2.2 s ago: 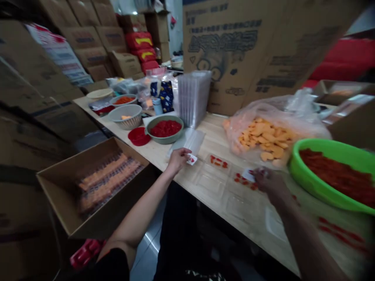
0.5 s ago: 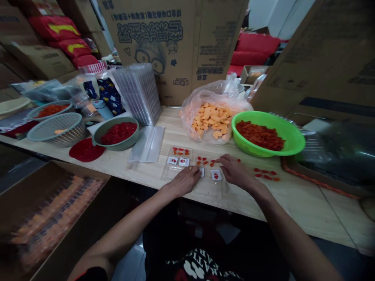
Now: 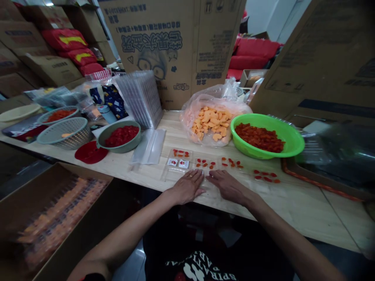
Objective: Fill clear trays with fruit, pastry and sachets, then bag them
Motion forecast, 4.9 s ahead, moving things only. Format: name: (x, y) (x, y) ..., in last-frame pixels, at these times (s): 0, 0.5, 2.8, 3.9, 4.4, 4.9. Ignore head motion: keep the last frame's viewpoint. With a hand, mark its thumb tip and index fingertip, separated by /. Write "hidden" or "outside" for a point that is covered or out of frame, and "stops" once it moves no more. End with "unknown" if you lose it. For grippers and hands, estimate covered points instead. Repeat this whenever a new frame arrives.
red metal tin tray: (25, 130) (25, 130) (35, 130) hidden (345, 162) hidden
right hand: (220, 185)/(207, 179) (216, 177)/(211, 175) unknown

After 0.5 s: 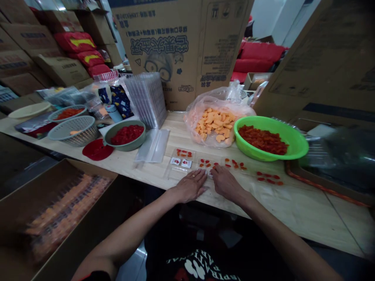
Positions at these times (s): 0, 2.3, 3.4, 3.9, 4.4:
red metal tin tray: (36, 126) (44, 127) hidden (350, 164) hidden

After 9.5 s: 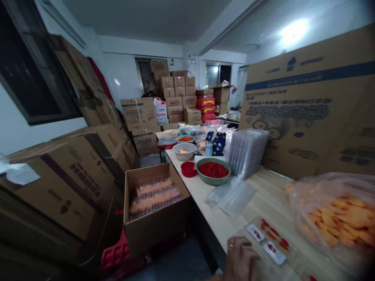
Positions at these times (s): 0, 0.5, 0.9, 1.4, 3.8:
left hand: (265, 266)/(267, 260) outside outside outside unknown

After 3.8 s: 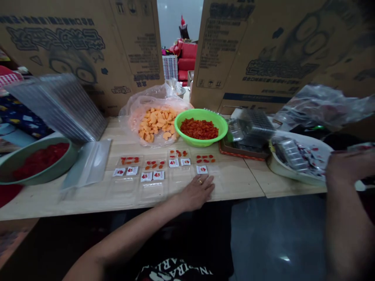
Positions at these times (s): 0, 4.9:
left hand: (210, 196)/(214, 184) outside

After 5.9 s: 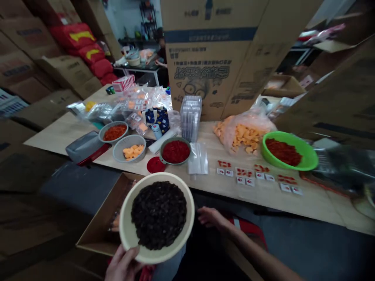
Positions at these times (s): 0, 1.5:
right hand: (200, 208)/(196, 211) (248, 111)/(247, 110)

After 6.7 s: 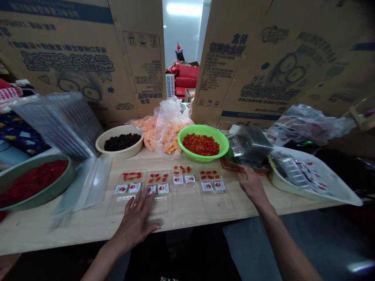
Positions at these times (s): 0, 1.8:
right hand: (240, 175)/(237, 167) (187, 153)/(179, 144)

